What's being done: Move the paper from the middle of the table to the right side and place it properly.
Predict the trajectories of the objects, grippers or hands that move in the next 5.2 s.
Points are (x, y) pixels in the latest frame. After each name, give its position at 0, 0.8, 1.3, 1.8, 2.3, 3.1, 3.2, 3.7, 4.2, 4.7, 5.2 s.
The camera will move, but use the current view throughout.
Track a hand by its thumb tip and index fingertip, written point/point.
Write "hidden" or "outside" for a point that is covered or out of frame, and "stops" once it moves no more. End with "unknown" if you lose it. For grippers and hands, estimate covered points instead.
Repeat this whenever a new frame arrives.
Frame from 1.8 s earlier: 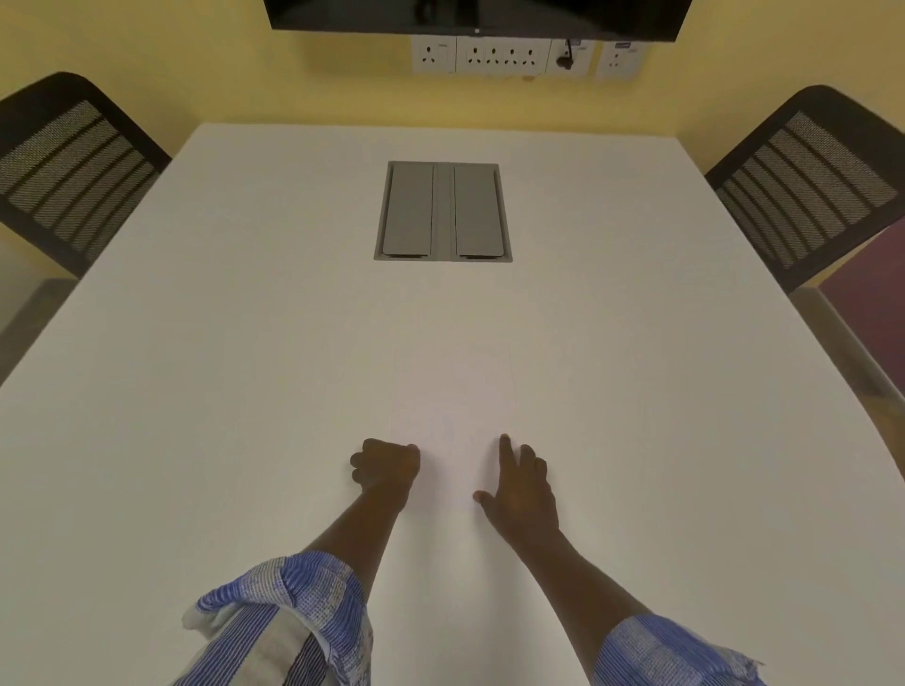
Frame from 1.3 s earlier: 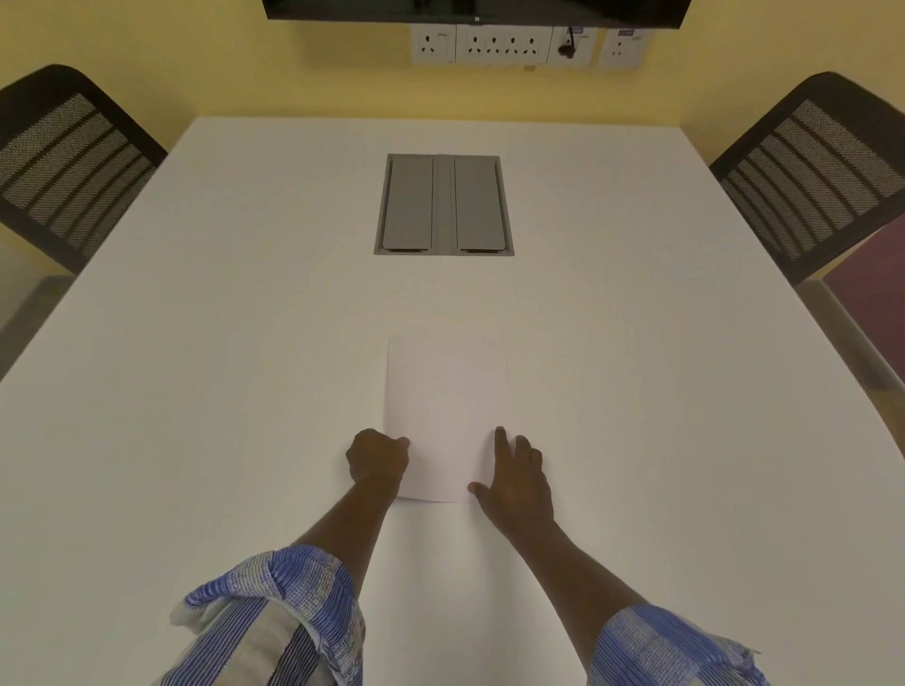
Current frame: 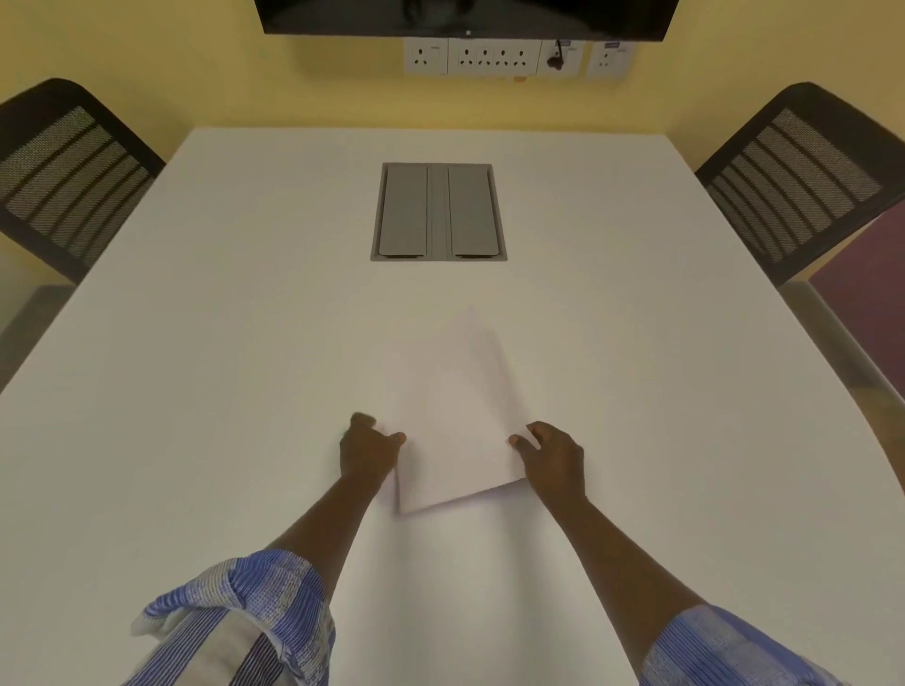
white paper sheet: (452, 413) (529, 446) (624, 527) (766, 647) outside hidden hidden hidden hidden outside outside
left hand: (402, 436)/(379, 429) (492, 384)/(495, 391) (568, 452)/(514, 291) (671, 637)/(631, 591) outside unknown
right hand: (515, 437)/(521, 441) (529, 428)/(543, 400) (674, 520)/(684, 543) outside outside unknown

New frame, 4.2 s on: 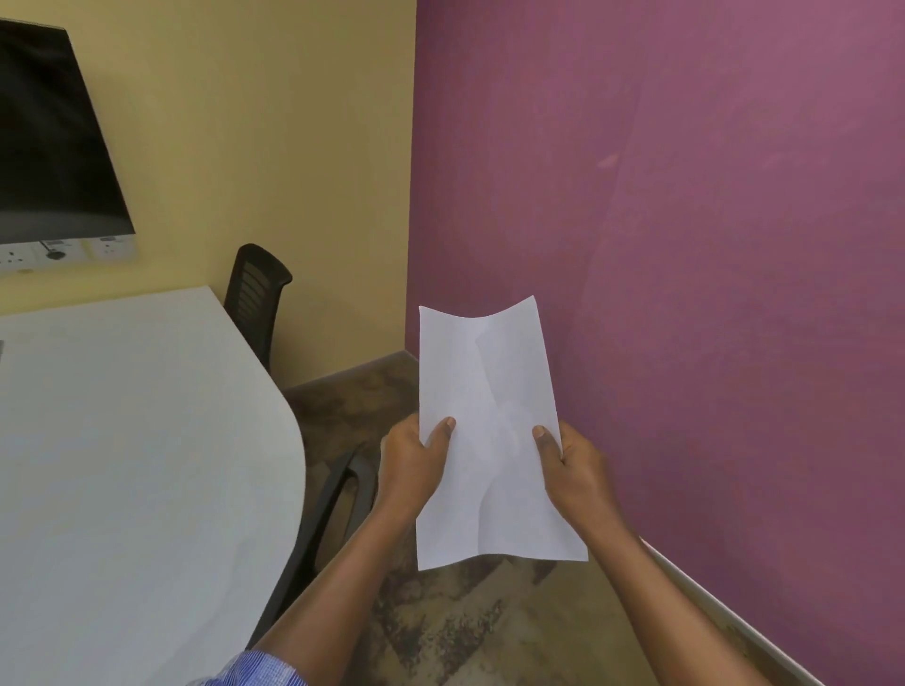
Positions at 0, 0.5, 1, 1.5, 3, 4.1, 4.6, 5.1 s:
white paper sheet: (489, 436) (465, 321) (434, 278) (381, 248) (212, 229) (172, 323) (166, 327) (160, 326)
left hand: (449, 414)/(446, 416) (433, 317)/(428, 319) (406, 279)/(399, 285) (353, 259)/(344, 266) (165, 256)/(169, 257) (123, 357)/(125, 359) (127, 354)/(95, 367) (169, 346)/(124, 358)
right hand: (542, 426)/(527, 425) (496, 318)/(489, 321) (454, 277)/(449, 277) (406, 249)/(400, 255) (247, 236)/(245, 235) (211, 323)/(213, 324) (210, 326)/(211, 321) (203, 336)/(194, 326)

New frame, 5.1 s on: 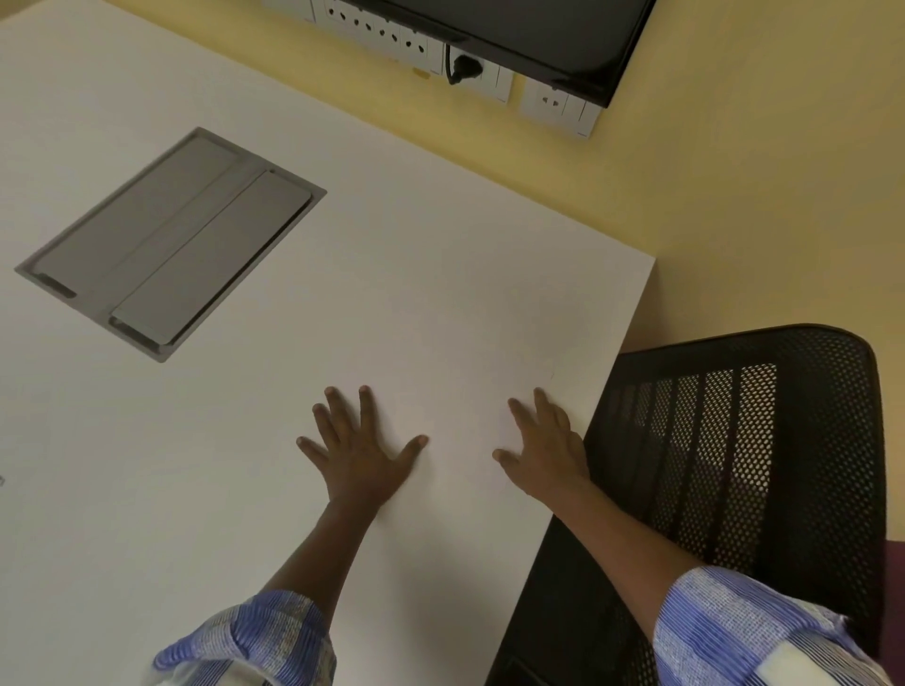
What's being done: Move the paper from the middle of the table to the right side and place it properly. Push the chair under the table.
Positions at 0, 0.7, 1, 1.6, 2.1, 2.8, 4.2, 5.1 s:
left hand: (422, 435)/(360, 390) (444, 426)/(374, 381) (502, 420)/(427, 362) outside/(617, 593) unknown
right hand: (497, 447)/(514, 396) (505, 442)/(533, 380) (545, 445)/(582, 374) outside unknown

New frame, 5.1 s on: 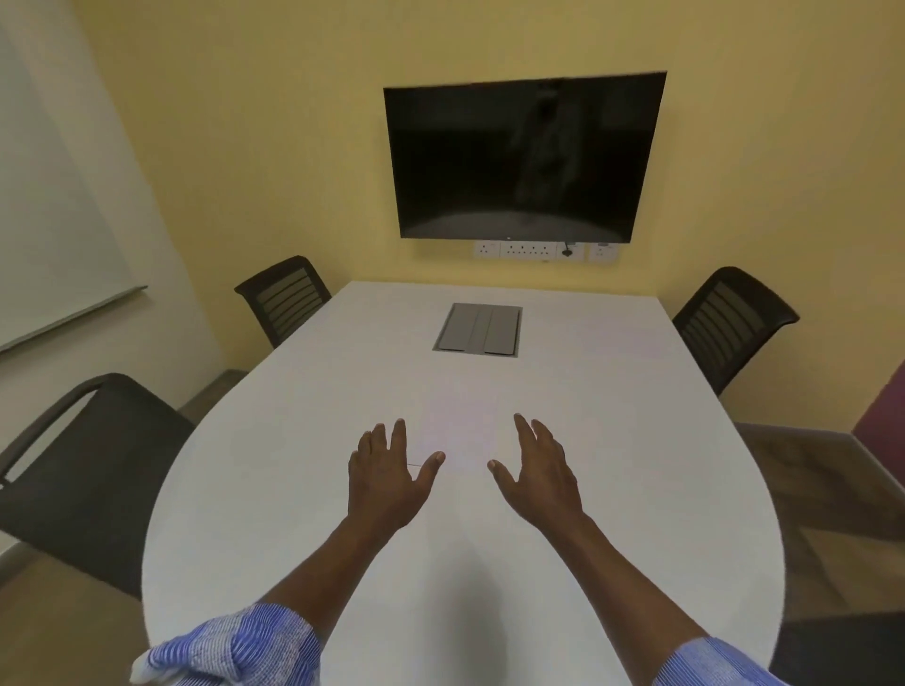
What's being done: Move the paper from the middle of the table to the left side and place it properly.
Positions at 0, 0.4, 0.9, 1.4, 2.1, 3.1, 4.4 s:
white paper sheet: (455, 429) (455, 429) (455, 429) (455, 429) (457, 420) (455, 405) (498, 429)
left hand: (436, 452)/(395, 420) (415, 441)/(384, 440) (419, 446)/(397, 441) (428, 443)/(408, 447) (423, 425)/(422, 428) (433, 393)/(432, 399) (391, 446)/(397, 460)
right hand: (494, 460)/(522, 415) (465, 453)/(488, 424) (452, 456)/(470, 440) (456, 470)/(472, 458) (457, 443)/(469, 437) (465, 410)/(447, 437) (491, 399)/(496, 408)

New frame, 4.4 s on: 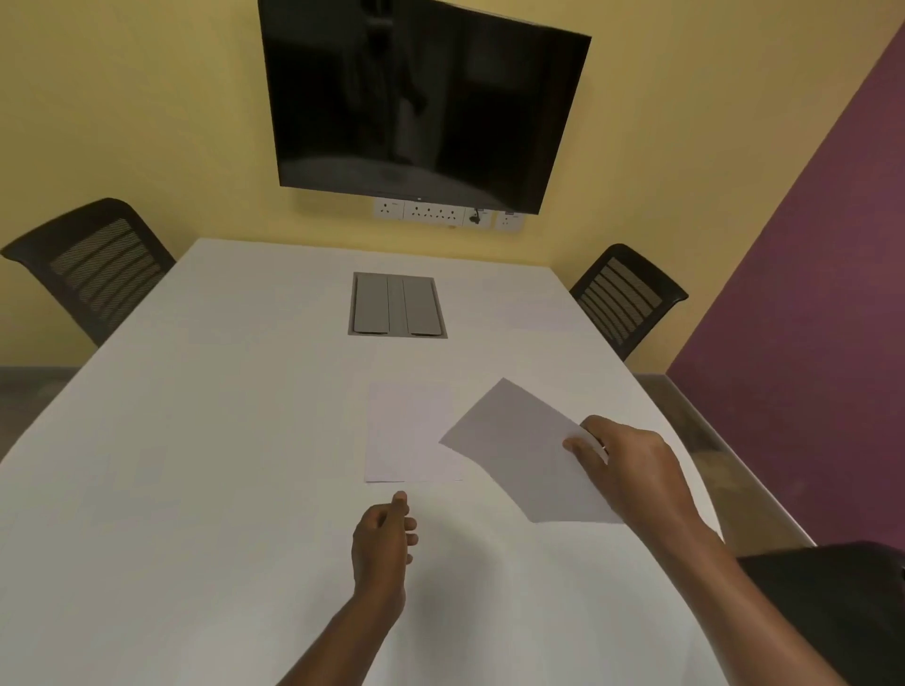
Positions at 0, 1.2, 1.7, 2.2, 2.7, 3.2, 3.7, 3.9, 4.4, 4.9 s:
white paper sheet: (534, 455) outside outside outside outside outside outside outside outside (52, 119)
left hand: (399, 498)/(409, 514) outside outside unknown
right hand: (575, 437)/(580, 448) outside unknown

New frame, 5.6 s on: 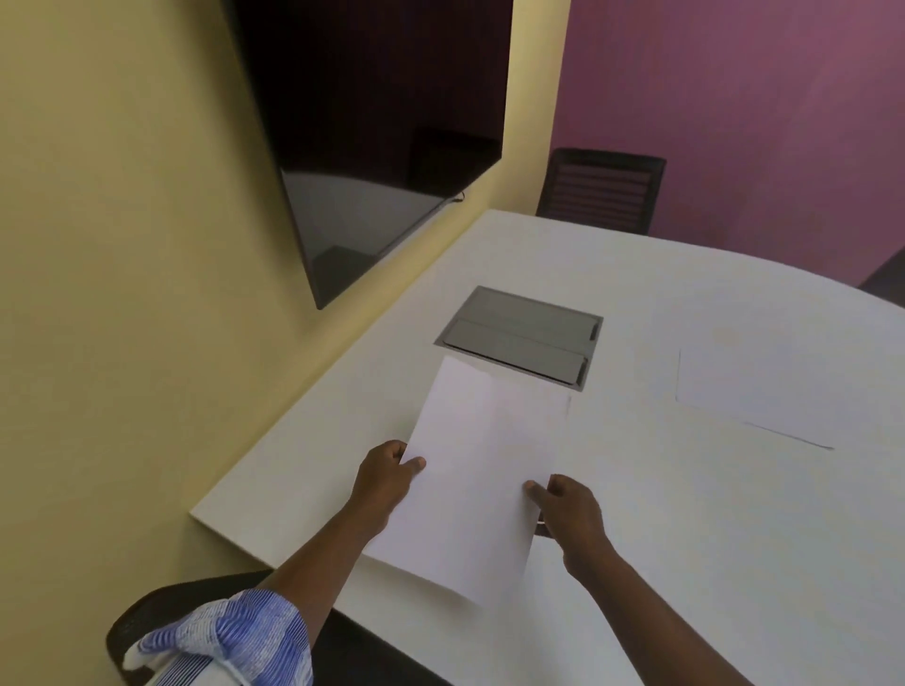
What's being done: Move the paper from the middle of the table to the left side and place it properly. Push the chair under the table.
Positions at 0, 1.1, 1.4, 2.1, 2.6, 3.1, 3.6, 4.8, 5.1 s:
white paper sheet: (474, 477) (464, 514) (476, 512) (476, 512) (476, 512) (476, 512) (476, 512) hidden hidden
left hand: (421, 458)/(417, 467) (433, 524)/(425, 483) (436, 538)/(424, 484) (438, 520)/(415, 469) (508, 509)/(486, 442) (680, 536)/(646, 446) outside outside unknown
right hand: (531, 484)/(541, 504) (482, 548)/(514, 512) (479, 547)/(514, 508) (485, 542)/(521, 501) (523, 518)/(564, 474) (692, 545)/(746, 488) outside unknown

